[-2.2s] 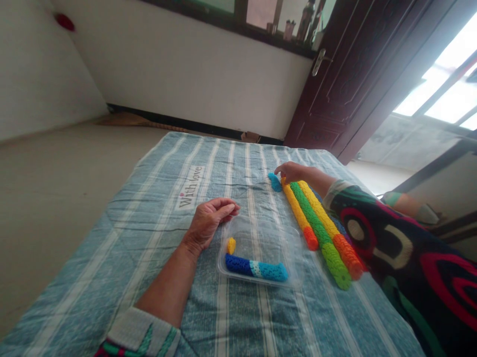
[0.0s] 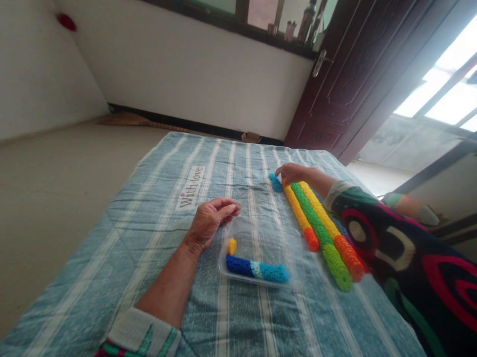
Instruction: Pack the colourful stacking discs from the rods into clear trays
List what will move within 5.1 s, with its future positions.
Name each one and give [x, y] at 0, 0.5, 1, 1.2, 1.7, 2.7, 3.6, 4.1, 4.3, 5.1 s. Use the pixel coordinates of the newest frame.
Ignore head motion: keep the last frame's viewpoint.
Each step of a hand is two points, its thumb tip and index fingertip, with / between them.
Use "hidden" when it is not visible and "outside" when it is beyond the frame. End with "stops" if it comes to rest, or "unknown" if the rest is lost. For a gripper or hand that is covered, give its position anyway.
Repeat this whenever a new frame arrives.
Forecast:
small stack of yellow discs: [232, 246] [232, 246] [232, 246] [232, 246] [232, 246] [230, 252] [279, 189] [277, 198] stops
right hand: [287, 185]/[275, 177] [287, 184]/[275, 178] [288, 184]/[275, 177] [285, 179]/[276, 174] [240, 243]/[237, 250] [234, 249]/[234, 254] [282, 191]/[278, 189] [284, 199]/[279, 195] [306, 231]/[299, 222] [314, 244]/[310, 232]

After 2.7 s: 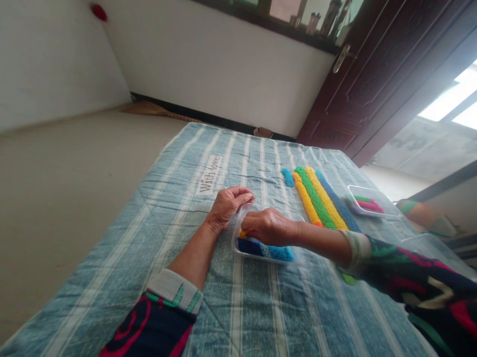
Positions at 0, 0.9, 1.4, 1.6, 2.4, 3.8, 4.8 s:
small stack of yellow discs: [243, 234] [291, 182] [289, 191] stops
stack of orange discs: [317, 224] [317, 224] [317, 224] [317, 224] [327, 230] [324, 232] [255, 235]
right hand: [248, 232]/[247, 236] [293, 184]/[290, 182] [295, 192]/[290, 188] [315, 224]/[308, 215] [322, 236]/[318, 225] [324, 234]/[316, 234] [260, 232]/[253, 236]

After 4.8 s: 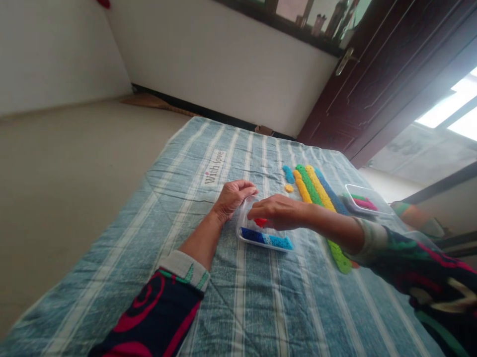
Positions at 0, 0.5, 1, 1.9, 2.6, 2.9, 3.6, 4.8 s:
stack of orange discs: [260, 220] [271, 196] [269, 178] [269, 191] [271, 189] [267, 190] [270, 191] [263, 217]
left hand: [258, 190]/[256, 190] [248, 172]/[247, 174] [287, 183]/[284, 186] [289, 200]/[283, 200] [284, 199]/[282, 199] [280, 197]/[279, 195] [285, 198]/[279, 194] [263, 185]/[260, 186]
right hand: [262, 222]/[255, 225] [270, 203]/[264, 185] [271, 184]/[264, 178] [274, 195]/[274, 201] [282, 187]/[272, 189] [308, 193]/[299, 195] [316, 208]/[307, 208] [270, 219]/[266, 221]

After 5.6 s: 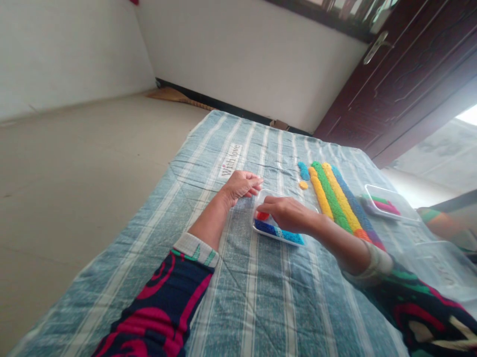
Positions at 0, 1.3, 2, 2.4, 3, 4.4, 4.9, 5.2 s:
stack of orange discs: [262, 214] [262, 215] [262, 215] [258, 214] [258, 214] [277, 213] stops
left hand: [265, 182]/[261, 186] [263, 183]/[261, 185] [263, 183]/[261, 184] [263, 183]/[261, 185] [263, 183]/[261, 185] [275, 182]/[270, 184] [281, 185]/[276, 187] [280, 185]/[275, 188]
right hand: [272, 213]/[262, 219] [267, 215]/[261, 220] [267, 215]/[261, 219] [267, 214]/[259, 214] [266, 213]/[257, 216] [339, 226]/[327, 224] [346, 219]/[335, 220] [338, 216]/[331, 215]

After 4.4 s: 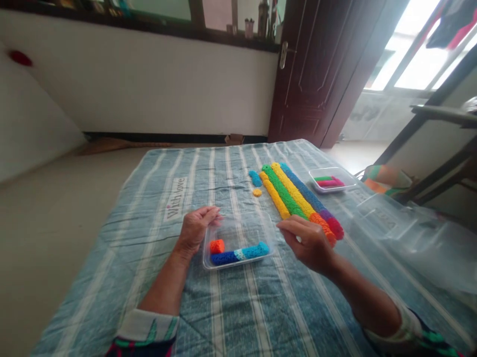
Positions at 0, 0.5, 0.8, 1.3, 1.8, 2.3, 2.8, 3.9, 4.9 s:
right hand: [283, 231]/[274, 233] [294, 217]/[288, 221] [292, 215]/[288, 216] [288, 218]/[280, 208] [285, 218]/[279, 207] [285, 219]/[279, 206] [286, 218]/[279, 207] [285, 219]/[279, 207] [285, 214]/[283, 215]

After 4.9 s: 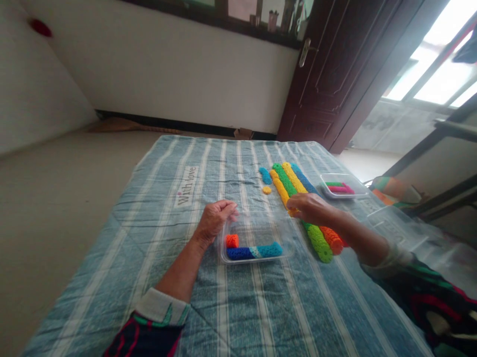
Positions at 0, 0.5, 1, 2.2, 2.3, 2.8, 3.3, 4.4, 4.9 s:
thicker stack of yellow discs: [293, 212] [250, 240] [243, 243] [244, 239] [244, 240] [242, 240] hidden hidden hidden
right hand: [294, 214]/[293, 215] [253, 235]/[252, 244] [249, 240]/[244, 250] [238, 243]/[231, 244] [238, 243]/[229, 240] [237, 245]/[234, 243] stops

